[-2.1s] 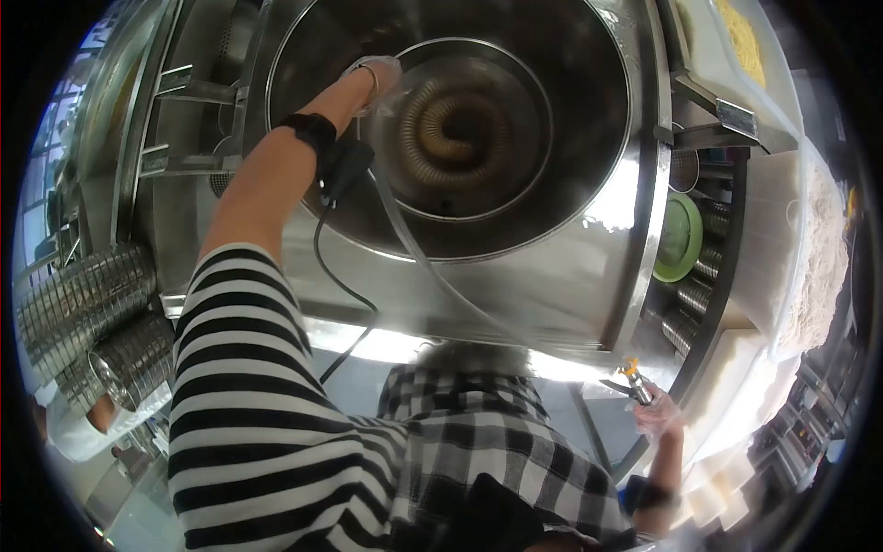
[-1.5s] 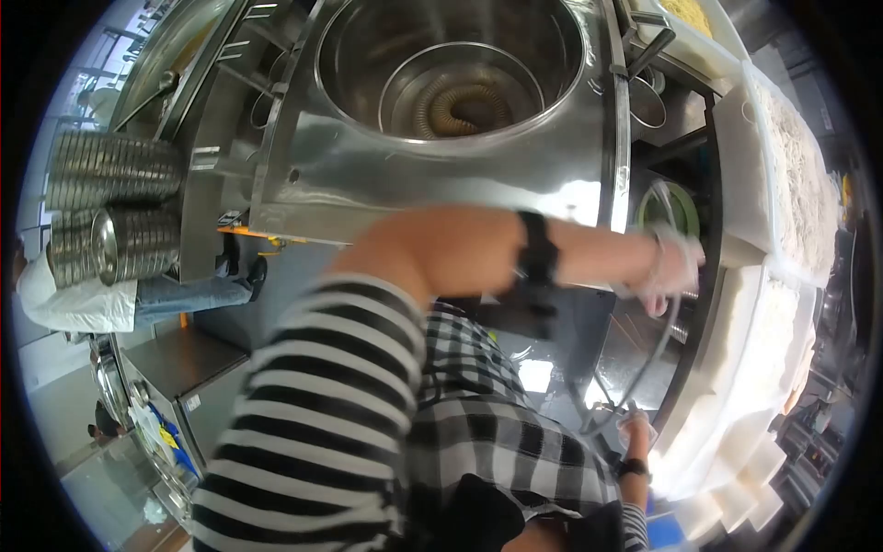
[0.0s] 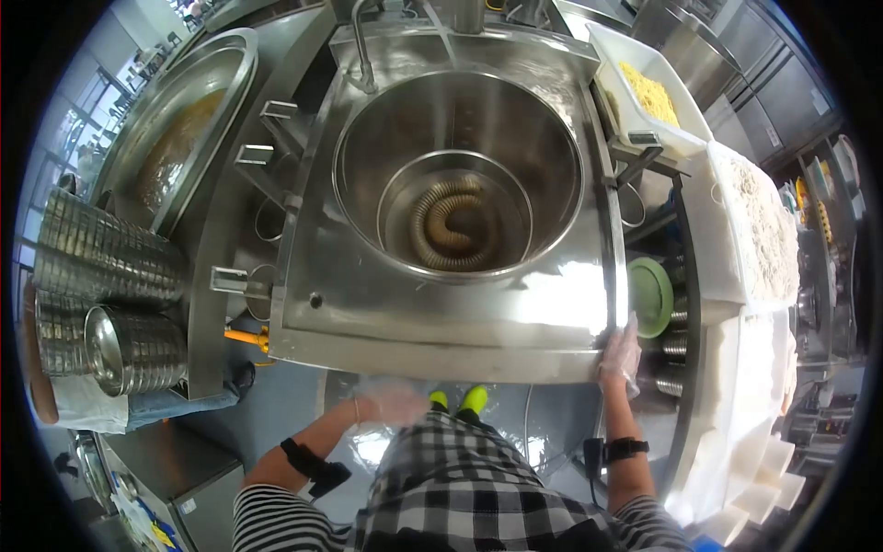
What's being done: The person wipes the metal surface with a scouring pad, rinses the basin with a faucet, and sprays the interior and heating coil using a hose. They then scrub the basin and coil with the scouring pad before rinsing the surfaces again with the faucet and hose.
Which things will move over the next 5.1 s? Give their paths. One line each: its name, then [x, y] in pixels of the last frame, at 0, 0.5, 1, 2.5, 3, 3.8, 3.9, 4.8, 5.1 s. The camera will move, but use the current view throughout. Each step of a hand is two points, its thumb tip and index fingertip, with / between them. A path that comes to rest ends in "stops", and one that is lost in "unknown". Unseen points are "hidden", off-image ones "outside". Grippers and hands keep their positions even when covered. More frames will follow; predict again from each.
large steel boiler with round basin and heating coil: [453, 248] [453, 248] [453, 248] [453, 248] [453, 248] [453, 248] [453, 248] [453, 248] [421, 240]
steel cabinet door: [590, 427] [590, 427] [590, 427] [590, 427] [590, 427] [521, 363] [538, 381] hidden hidden
left hand: [408, 415]/[412, 405] [360, 102]/[357, 90] [376, 81]/[359, 83] [355, 273]/[349, 269] [369, 323]/[357, 313] [387, 331]/[368, 330] [384, 329]/[366, 328] [323, 331]/[311, 327] [386, 289]/[373, 279]
right hand: [617, 333]/[632, 320] [617, 344]/[631, 328] [614, 347]/[629, 336] [615, 332]/[626, 317] [522, 403]/[517, 391] [480, 405]/[487, 400] [499, 422]/[507, 415] [499, 350]/[499, 334] [435, 293]/[435, 274]

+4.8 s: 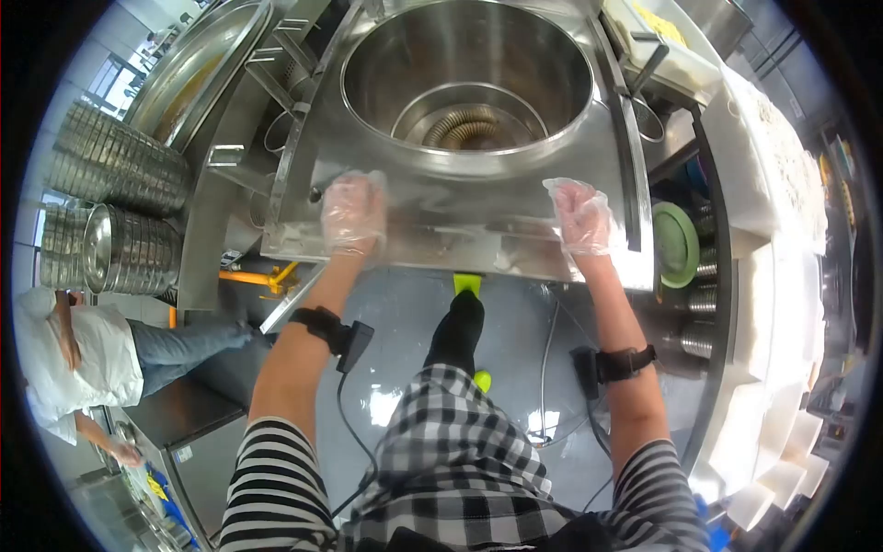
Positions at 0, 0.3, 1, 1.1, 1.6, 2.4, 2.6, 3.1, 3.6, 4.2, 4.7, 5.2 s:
large steel boiler with round basin and heating coil: [466, 145] [460, 134] [452, 122] [453, 118] [453, 119] [447, 116] stops
left hand: [384, 183]/[371, 185] [443, 161]/[431, 154] [431, 173]/[431, 163] [431, 170]/[433, 160] [429, 174]/[429, 163] [426, 175]/[427, 164] stops
right hand: [557, 195]/[554, 188] [491, 161]/[491, 145] [493, 178]/[489, 167] [492, 180]/[488, 166] [491, 175]/[485, 161] [485, 175]/[478, 158] stops

